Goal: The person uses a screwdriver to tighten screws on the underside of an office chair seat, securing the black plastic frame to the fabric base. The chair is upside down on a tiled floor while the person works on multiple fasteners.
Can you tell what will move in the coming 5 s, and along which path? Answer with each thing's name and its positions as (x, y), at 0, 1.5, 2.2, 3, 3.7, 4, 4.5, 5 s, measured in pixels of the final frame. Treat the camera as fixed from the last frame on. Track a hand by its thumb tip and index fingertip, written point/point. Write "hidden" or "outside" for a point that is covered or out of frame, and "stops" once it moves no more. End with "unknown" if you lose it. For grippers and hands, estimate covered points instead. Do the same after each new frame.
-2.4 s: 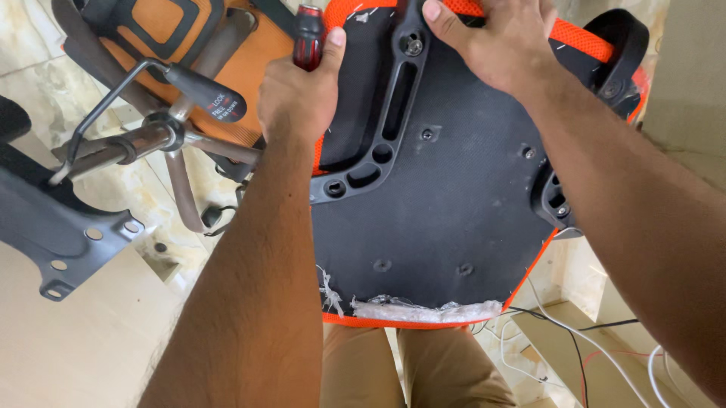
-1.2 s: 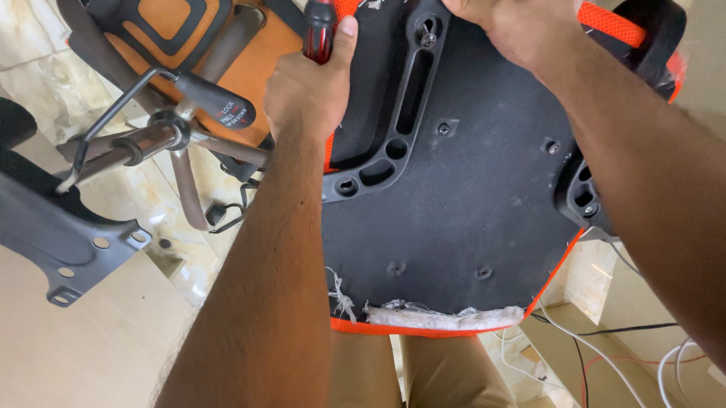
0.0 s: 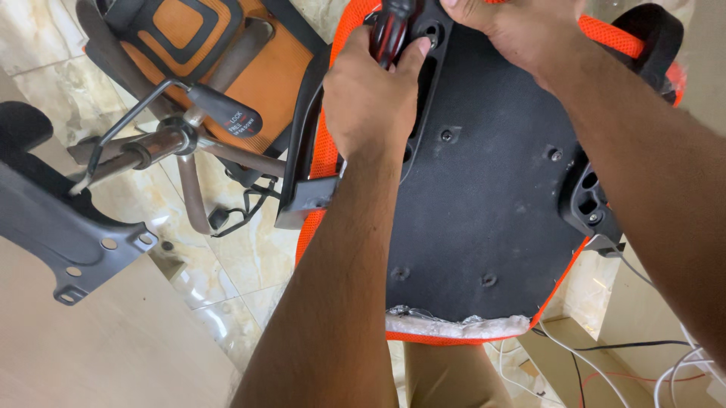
black chair seat with orange mesh edge: (471, 176) (488, 187) (501, 190) (499, 189) (495, 173) (499, 170) stops
screwdriver with red and black handle: (389, 36) (432, 66) (478, 119) (469, 108) (461, 120) (471, 123) (486, 101) (480, 103)
left hand: (426, 44)/(384, 47) (482, 65)/(429, 47) (504, 116)/(474, 72) (507, 105)/(474, 60) (487, 126)/(465, 79) (497, 129)/(476, 77) (503, 132)/(485, 82) (490, 129)/(479, 71)
right hand: (445, 2)/(461, 1) (454, 9)/(482, 26) (449, 15)/(483, 18) (453, 13)/(483, 32) (458, 1)/(485, 31) outside/(487, 34) outside/(482, 24) outside/(482, 26)

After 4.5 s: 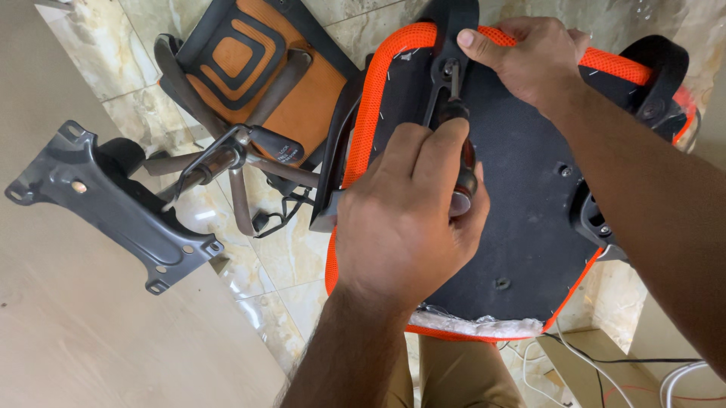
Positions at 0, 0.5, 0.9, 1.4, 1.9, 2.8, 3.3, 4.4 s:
black chair seat with orange mesh edge: (501, 185) (501, 188) (503, 187) (521, 206) (519, 208) (520, 203) (506, 200) (505, 211)
left hand: (474, 164)/(456, 129) (469, 160)/(455, 119) (479, 148)/(456, 117) (521, 62)/(494, 43) (519, 25)/(517, 20) (558, 29)/outside (505, 37)/(481, 43) (520, 113)/(515, 98)
right hand: (458, 40)/(485, 58) (457, 43)/(485, 61) (456, 46)/(487, 67) (485, 64)/(492, 59) (486, 59)/(494, 47) (484, 73)/(494, 59) (481, 55)/(494, 57) (474, 66)/(488, 58)

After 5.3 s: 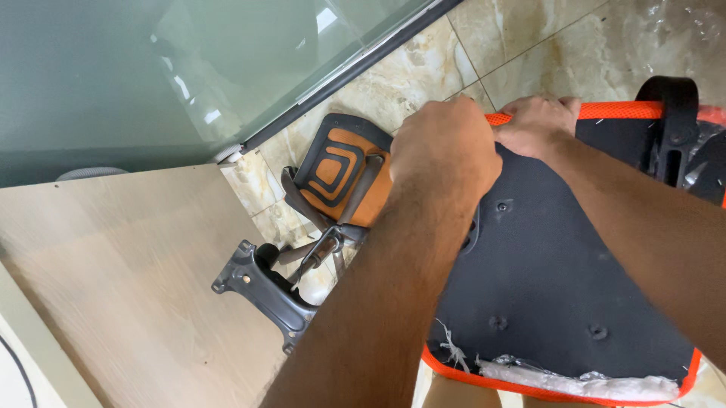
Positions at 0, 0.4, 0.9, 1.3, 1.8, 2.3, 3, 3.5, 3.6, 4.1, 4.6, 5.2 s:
left hand: (481, 152)/(467, 144) (491, 157)/(479, 145) (459, 163)/(455, 126) (479, 168)/(446, 168) (469, 159)/(454, 162) (476, 147)/(467, 153) (464, 170)/(457, 162) (464, 181)/(451, 169) (468, 179)/(458, 147) (474, 159)/(467, 159) (472, 159)/(464, 135) (481, 158)/(468, 140)
right hand: (487, 134)/(502, 124) (496, 135)/(503, 124) (480, 133)/(503, 118) (468, 133)/(507, 115) (476, 132)/(505, 119) (488, 136)/(502, 119) (471, 134)/(506, 114) (470, 135)/(509, 113) (471, 134)/(508, 113) (481, 132)/(501, 117) stops

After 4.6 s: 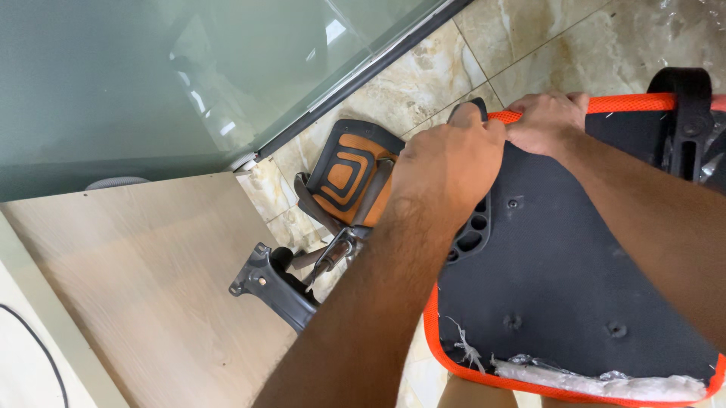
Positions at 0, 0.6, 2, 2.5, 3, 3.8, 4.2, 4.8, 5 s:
black chair seat with orange mesh edge: (564, 248) (566, 248) (569, 236) (565, 234) (563, 232) (555, 228) stops
screwdriver with red and black handle: hidden hidden hidden hidden (488, 111) (417, 202) (417, 191) (395, 166) (403, 186)
left hand: (475, 157)/(467, 134) (484, 155)/(471, 139) (460, 163)/(459, 173) (475, 166)/(466, 138) (505, 120)/(483, 101) (488, 145)/(475, 120) (479, 126)/(469, 127) (477, 142)/(476, 125) (481, 142)/(467, 129)
right hand: (484, 130)/(511, 112) (488, 131)/(513, 118) (481, 128)/(520, 107) (503, 120)/(516, 109) (511, 117)/(526, 110) (476, 118)/(507, 105) (481, 116)/(505, 109) (479, 119)/(505, 107) (476, 118)/(509, 102)

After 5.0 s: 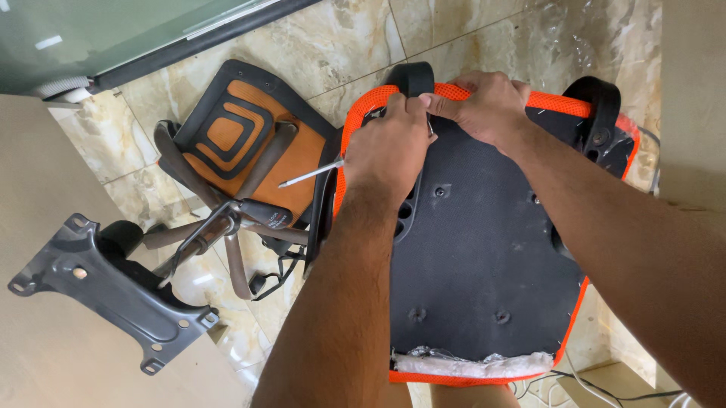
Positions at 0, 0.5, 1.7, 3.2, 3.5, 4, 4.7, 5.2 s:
screwdriver with red and black handle: (329, 168) (329, 165) (334, 164) (327, 216) (329, 205) (332, 187) (336, 163) (299, 270)
left hand: (425, 131)/(411, 114) (428, 124)/(409, 115) (421, 116)/(413, 115) (395, 117)/(376, 110) (393, 155)/(346, 149) (379, 173)/(348, 195) (376, 174)/(345, 194) (381, 169)/(342, 183)

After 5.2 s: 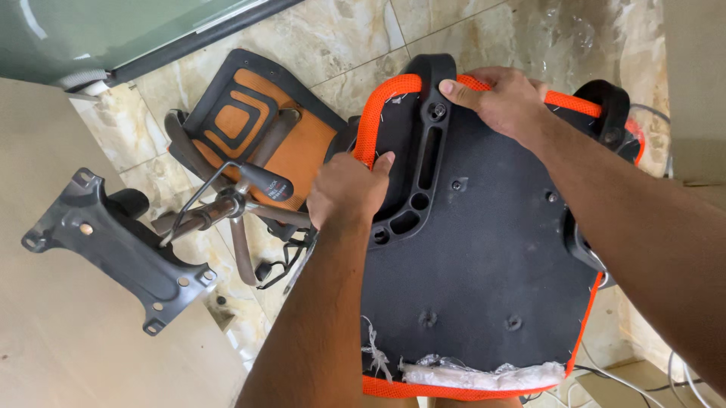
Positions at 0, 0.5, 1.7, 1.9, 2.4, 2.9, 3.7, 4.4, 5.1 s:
screwdriver with red and black handle: (306, 254) (337, 199) (324, 215) (322, 212) (324, 211) (322, 213) stops
left hand: (392, 154)/(352, 169) (435, 130)/(406, 126) (427, 155)/(357, 134) (428, 156)/(360, 135) (436, 153)/(359, 134) (433, 156)/(359, 137) stops
right hand: (441, 88)/(463, 84) (440, 92)/(463, 82) (442, 109)/(463, 80) (446, 108)/(459, 79) (438, 142)/(433, 108) (447, 139)/(442, 103) (462, 131)/(437, 100) (451, 118)/(447, 105) (434, 117)/(448, 112)

